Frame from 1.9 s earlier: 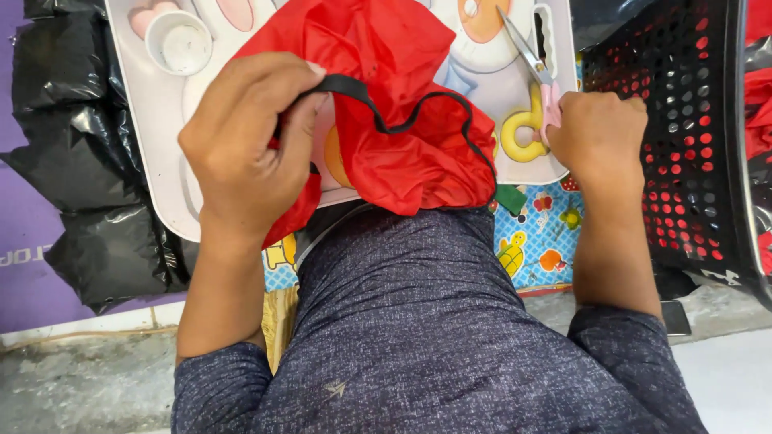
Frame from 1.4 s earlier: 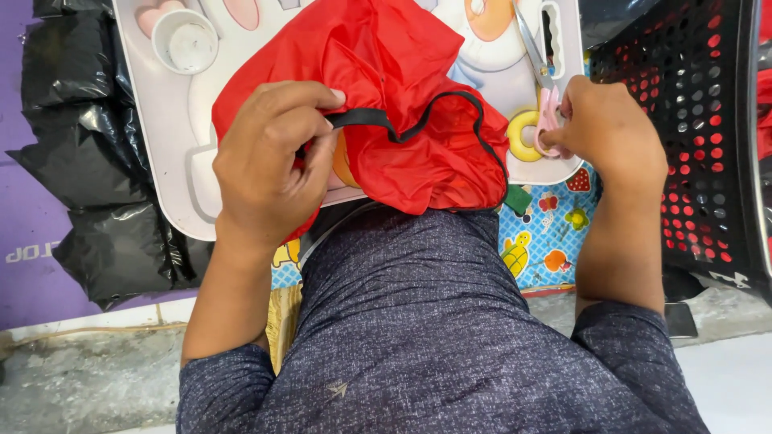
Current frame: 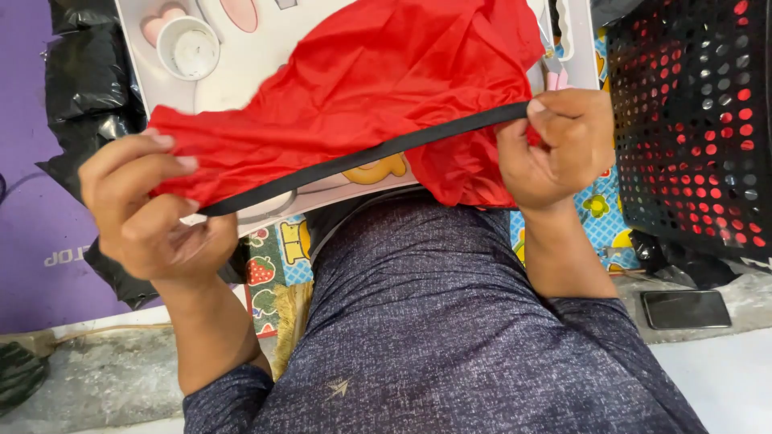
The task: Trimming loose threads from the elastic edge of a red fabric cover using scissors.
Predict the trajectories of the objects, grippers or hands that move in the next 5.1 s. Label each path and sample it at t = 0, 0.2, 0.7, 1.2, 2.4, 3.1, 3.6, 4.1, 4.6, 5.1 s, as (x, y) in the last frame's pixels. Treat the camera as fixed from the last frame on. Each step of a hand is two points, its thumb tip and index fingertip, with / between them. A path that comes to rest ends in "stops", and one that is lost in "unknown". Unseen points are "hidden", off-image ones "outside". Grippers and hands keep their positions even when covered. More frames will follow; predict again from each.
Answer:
red fabric cover with black elastic edge: (386, 96) (386, 97) (352, 126) (312, 86) (271, 81) (349, 90) (355, 85) (366, 90) (354, 90) (363, 86)
left hand: (198, 185)/(181, 209) (152, 184)/(156, 224) (113, 170)/(106, 209) (49, 90)/(28, 99) (35, 159)/(49, 161) (252, 123)/(271, 152) (252, 114)/(264, 133) (221, 149)/(253, 167) (269, 128)/(264, 155) (349, 179)/(306, 179)
right hand: (531, 110)/(534, 119) (526, 102)/(528, 106) (417, 142)/(411, 144) (438, 71)/(427, 56) unknown

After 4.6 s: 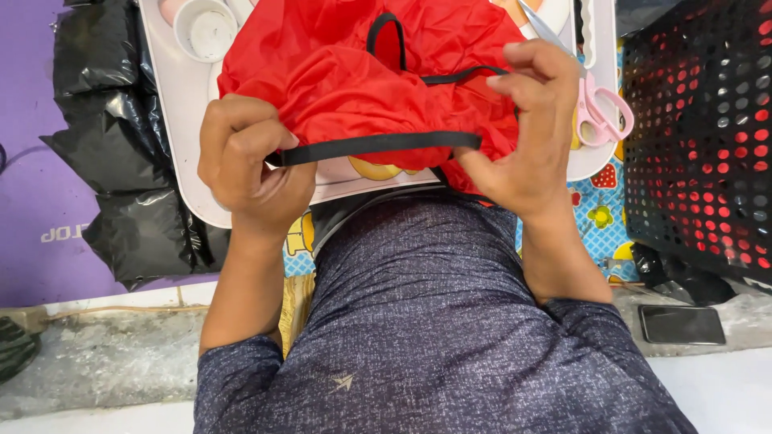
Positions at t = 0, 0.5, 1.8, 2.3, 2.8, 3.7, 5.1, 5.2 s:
left hand: (290, 115)/(284, 142) (369, 172)/(328, 169) (383, 140)/(375, 130) (385, 145)/(377, 136) (380, 146)/(376, 138) (396, 158)/(381, 149) (384, 122)/(373, 119) (384, 120)/(373, 117)
right hand: (461, 127)/(492, 92) (443, 121)/(437, 123) (420, 151)/(415, 153) (424, 148)/(414, 158) (416, 158)/(417, 154) (411, 139)/(416, 147) (586, 129)/(612, 112) (588, 127)/(604, 109)

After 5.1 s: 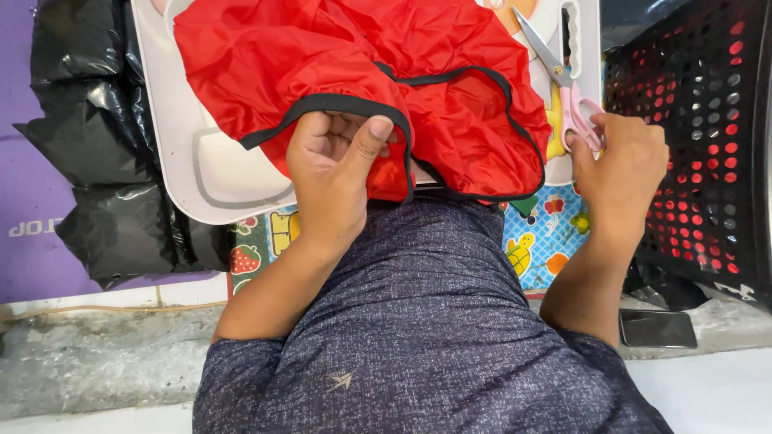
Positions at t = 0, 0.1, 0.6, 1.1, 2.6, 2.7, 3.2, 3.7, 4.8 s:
pink-handled scissors: (566, 84) (565, 81) (646, 115) (470, 161) (463, 172) (465, 171) (516, 138) (583, 95) (585, 103)
left hand: (381, 119)/(370, 116) (381, 118)/(370, 114) (378, 109)/(365, 109) (377, 105)/(360, 104) (377, 116)/(361, 112) (377, 118)/(361, 114) (375, 117)/(360, 111) (382, 124)/(358, 106) (411, 151)/(410, 136)
right hand: (571, 137)/(597, 121) (573, 135)/(589, 118) (565, 170)/(592, 147) (466, 228)/(483, 190) (465, 230)/(484, 196) (467, 226)/(485, 195) (509, 193)/(522, 172) (568, 148)/(606, 131) (418, 160)/(436, 140)

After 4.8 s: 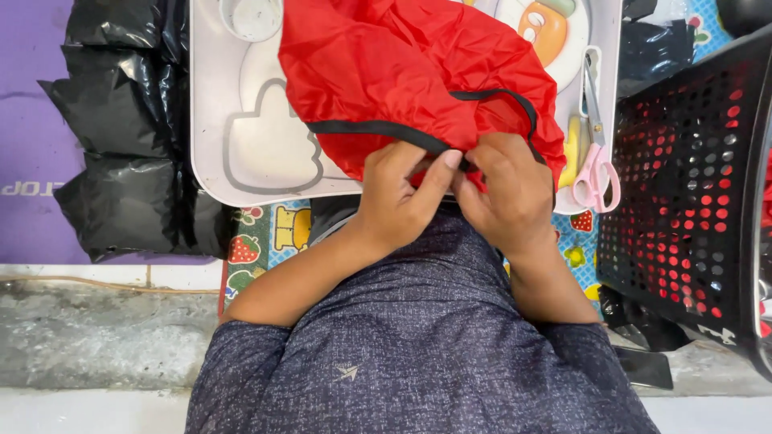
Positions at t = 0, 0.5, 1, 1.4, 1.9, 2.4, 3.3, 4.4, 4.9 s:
red fabric cover with black elastic edge: (416, 82) (389, 78) (348, 47) (392, 57) (421, 70) (414, 67) (409, 61) (400, 65) (400, 63)
left hand: (447, 154)/(447, 140) (262, 73)/(283, 84) (285, 79)/(266, 36) (404, 116)/(421, 94) (351, 89)/(364, 110) (357, 91)/(369, 104) (382, 115)/(386, 112) (393, 133)/(383, 108) (405, 128)/(384, 93)
right hand: (449, 165)/(470, 149) (538, 138)/(532, 146) (545, 121)/(561, 117) (485, 126)/(480, 126) (557, 126)/(551, 128) (533, 126)/(531, 129) (449, 132)/(450, 130) (457, 125)/(456, 132) (460, 124)/(458, 125)

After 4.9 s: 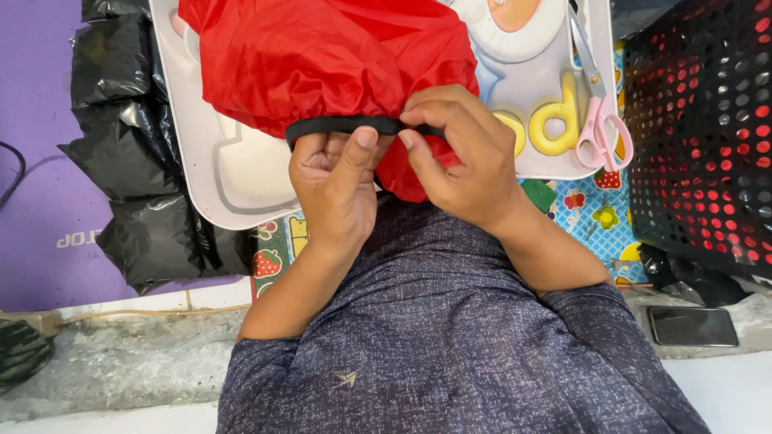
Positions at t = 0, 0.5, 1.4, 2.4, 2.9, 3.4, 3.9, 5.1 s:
red fabric cover with black elastic edge: (341, 70) (344, 68) (357, 73) (371, 90) (375, 84) (398, 90) (387, 95) (365, 79)
pink-handled scissors: (596, 92) (596, 92) (596, 92) (596, 82) (600, 91) (601, 90) (601, 90) (465, 171)
left hand: (368, 131)/(342, 99) (355, 125)/(345, 107) (426, 144)/(408, 94) (409, 139)/(425, 121) (408, 132)/(420, 119) (362, 119)/(388, 101) (366, 122)/(381, 110) (366, 132)/(385, 112)
right hand: (407, 121)/(406, 122) (407, 123)/(411, 116) (409, 144)/(433, 119) (581, 90)/(598, 82) (601, 125)/(629, 119) (597, 135)/(612, 124) (603, 143)/(612, 128) (485, 227)/(492, 195)

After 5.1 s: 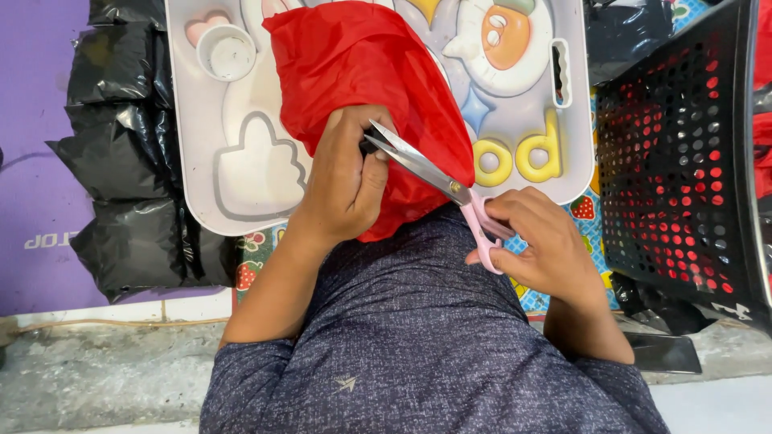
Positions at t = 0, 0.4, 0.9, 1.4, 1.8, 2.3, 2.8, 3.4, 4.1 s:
red fabric cover with black elastic edge: (376, 99) (373, 98) (372, 98) (369, 99) (368, 99) (370, 103) (369, 102) (329, 94) (344, 90)
pink-handled scissors: (457, 190) (462, 190) (468, 192) (462, 195) (464, 195) (483, 190) (463, 201) (623, 118) (666, 140)
left hand: (374, 146)/(391, 129) (373, 149)/(391, 134) (371, 147)/(389, 132) (375, 159)/(390, 142) (376, 161)/(394, 146) (369, 156)/(389, 140) (374, 157)/(389, 138) (270, 91)/(257, 65) outside/(261, 16)
right hand: (474, 243)/(481, 213) (485, 239)/(487, 213) (480, 250)/(491, 217) (491, 246)/(491, 216) (498, 244)/(495, 216) (516, 242)/(505, 218) (498, 251)/(488, 224) (606, 173)/(610, 166) (624, 181)/(633, 177)

